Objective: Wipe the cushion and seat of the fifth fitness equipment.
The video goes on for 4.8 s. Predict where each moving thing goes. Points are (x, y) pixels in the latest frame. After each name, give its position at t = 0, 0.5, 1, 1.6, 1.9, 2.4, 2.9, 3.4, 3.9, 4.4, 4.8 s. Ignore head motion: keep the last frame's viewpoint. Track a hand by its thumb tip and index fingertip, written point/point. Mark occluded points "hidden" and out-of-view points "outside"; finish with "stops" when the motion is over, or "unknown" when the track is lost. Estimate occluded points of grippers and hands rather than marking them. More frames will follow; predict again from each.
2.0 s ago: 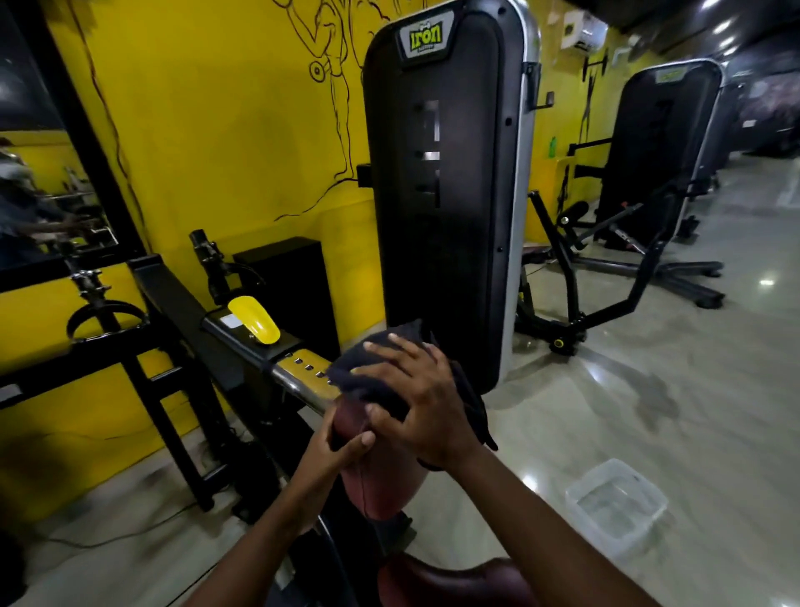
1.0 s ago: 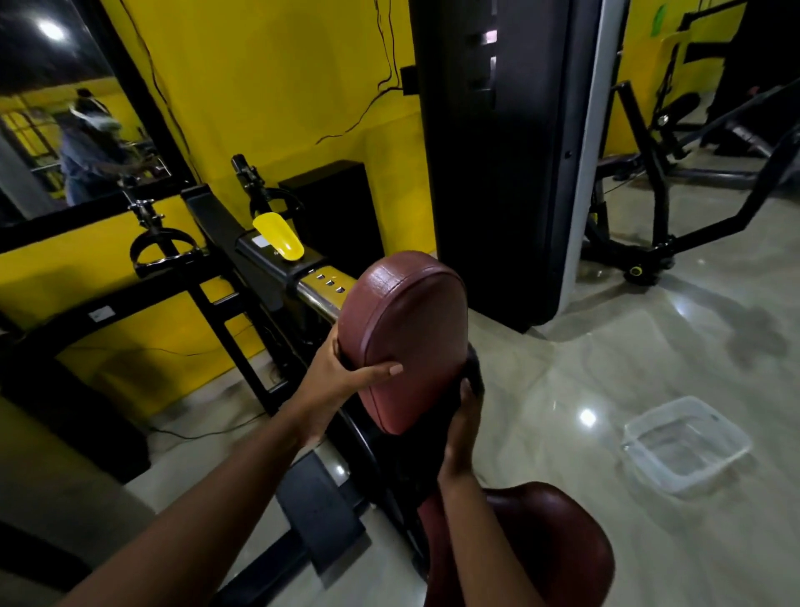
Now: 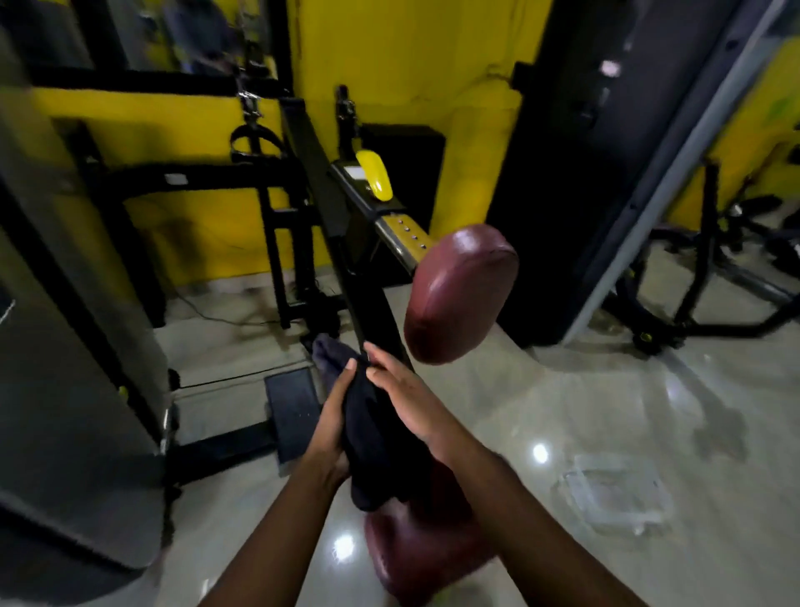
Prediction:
dark cleaning cloth: (372, 426) (444, 267) (456, 257) (430, 347) (423, 315) (425, 313) (437, 370) (437, 399) (467, 360) (441, 346) (446, 346)
left hand: (363, 361)/(380, 363) (474, 229)/(414, 225) (472, 209)/(435, 231) (407, 286)/(395, 312) (399, 272)/(401, 286) (417, 280)/(411, 286) (392, 326)/(411, 337) (435, 338)/(445, 352) (439, 281)/(416, 274) (456, 282)/(441, 256) (452, 290)/(445, 256)
right hand: (370, 373)/(364, 345) (465, 218)/(452, 236) (470, 215)/(461, 240) (448, 251)/(430, 242) (423, 277)/(422, 261) (422, 276)/(420, 259) (424, 271)/(421, 260) (462, 342)/(445, 303) (478, 331)/(507, 315) (470, 321)/(491, 310) (483, 322)/(504, 311)

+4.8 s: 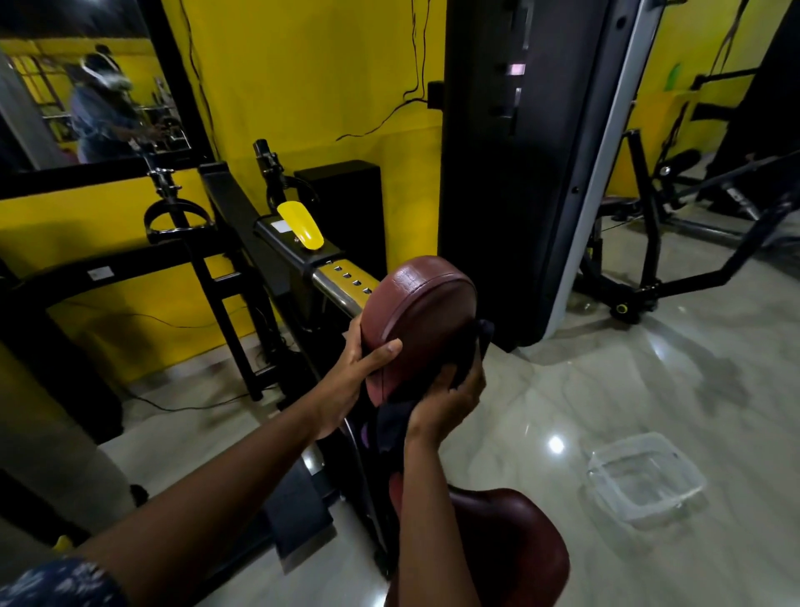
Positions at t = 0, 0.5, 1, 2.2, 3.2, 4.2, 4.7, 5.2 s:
dark cleaning cloth: (419, 400) (436, 491) (506, 586) (435, 597) (428, 514) (450, 493) (480, 496) (540, 541)
left hand: (402, 344)/(386, 302) (366, 428)/(357, 405) outside outside (396, 562)/(393, 580) (426, 535)/(404, 555) (425, 534)/(402, 555) (431, 540)/(404, 558)
right hand: (452, 362)/(473, 342) (450, 434)/(463, 405) (461, 527)/(450, 497) outside (422, 562)/(400, 548) (404, 481)/(412, 454) (432, 480)/(434, 465) (521, 497)/(533, 493)

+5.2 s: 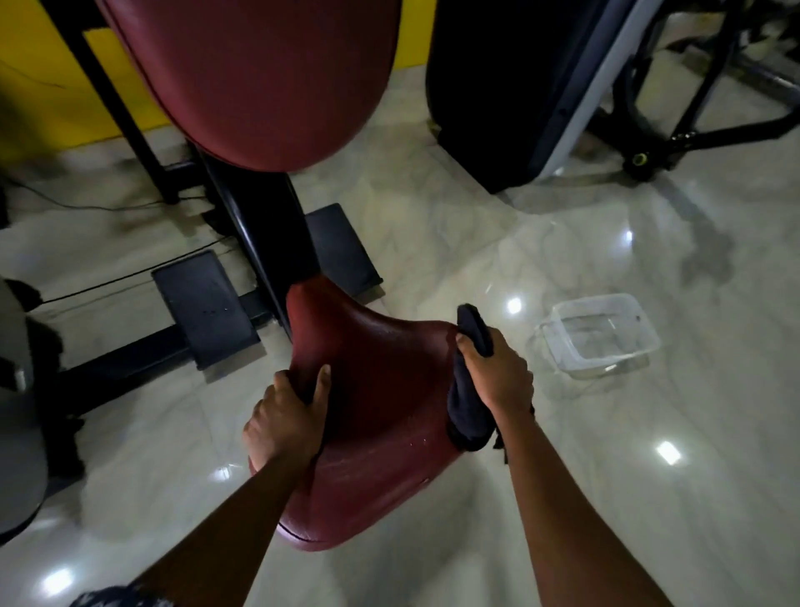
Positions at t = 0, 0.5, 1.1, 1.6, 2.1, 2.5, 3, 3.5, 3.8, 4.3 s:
dark cleaning cloth: (472, 382) (404, 482) (411, 485) (358, 479) (292, 471) (319, 319) (327, 315) (454, 378) (380, 462) outside
left hand: (327, 368)/(295, 385) (322, 371)/(289, 387) (286, 380)/(282, 379) (229, 404)/(257, 396) (169, 445)/(201, 433) (249, 388)/(276, 395) (261, 377)/(289, 413) (274, 382)/(289, 402) (269, 401)/(275, 395) outside/(167, 547)
right hand: (460, 332)/(477, 330) (409, 451)/(466, 456) (384, 439)/(408, 397) (309, 475)/(304, 418) (256, 509)/(241, 470) (283, 360)/(285, 344) (296, 310)/(288, 278) (407, 390)/(421, 353) (326, 481)/(352, 433) outside/(254, 600)

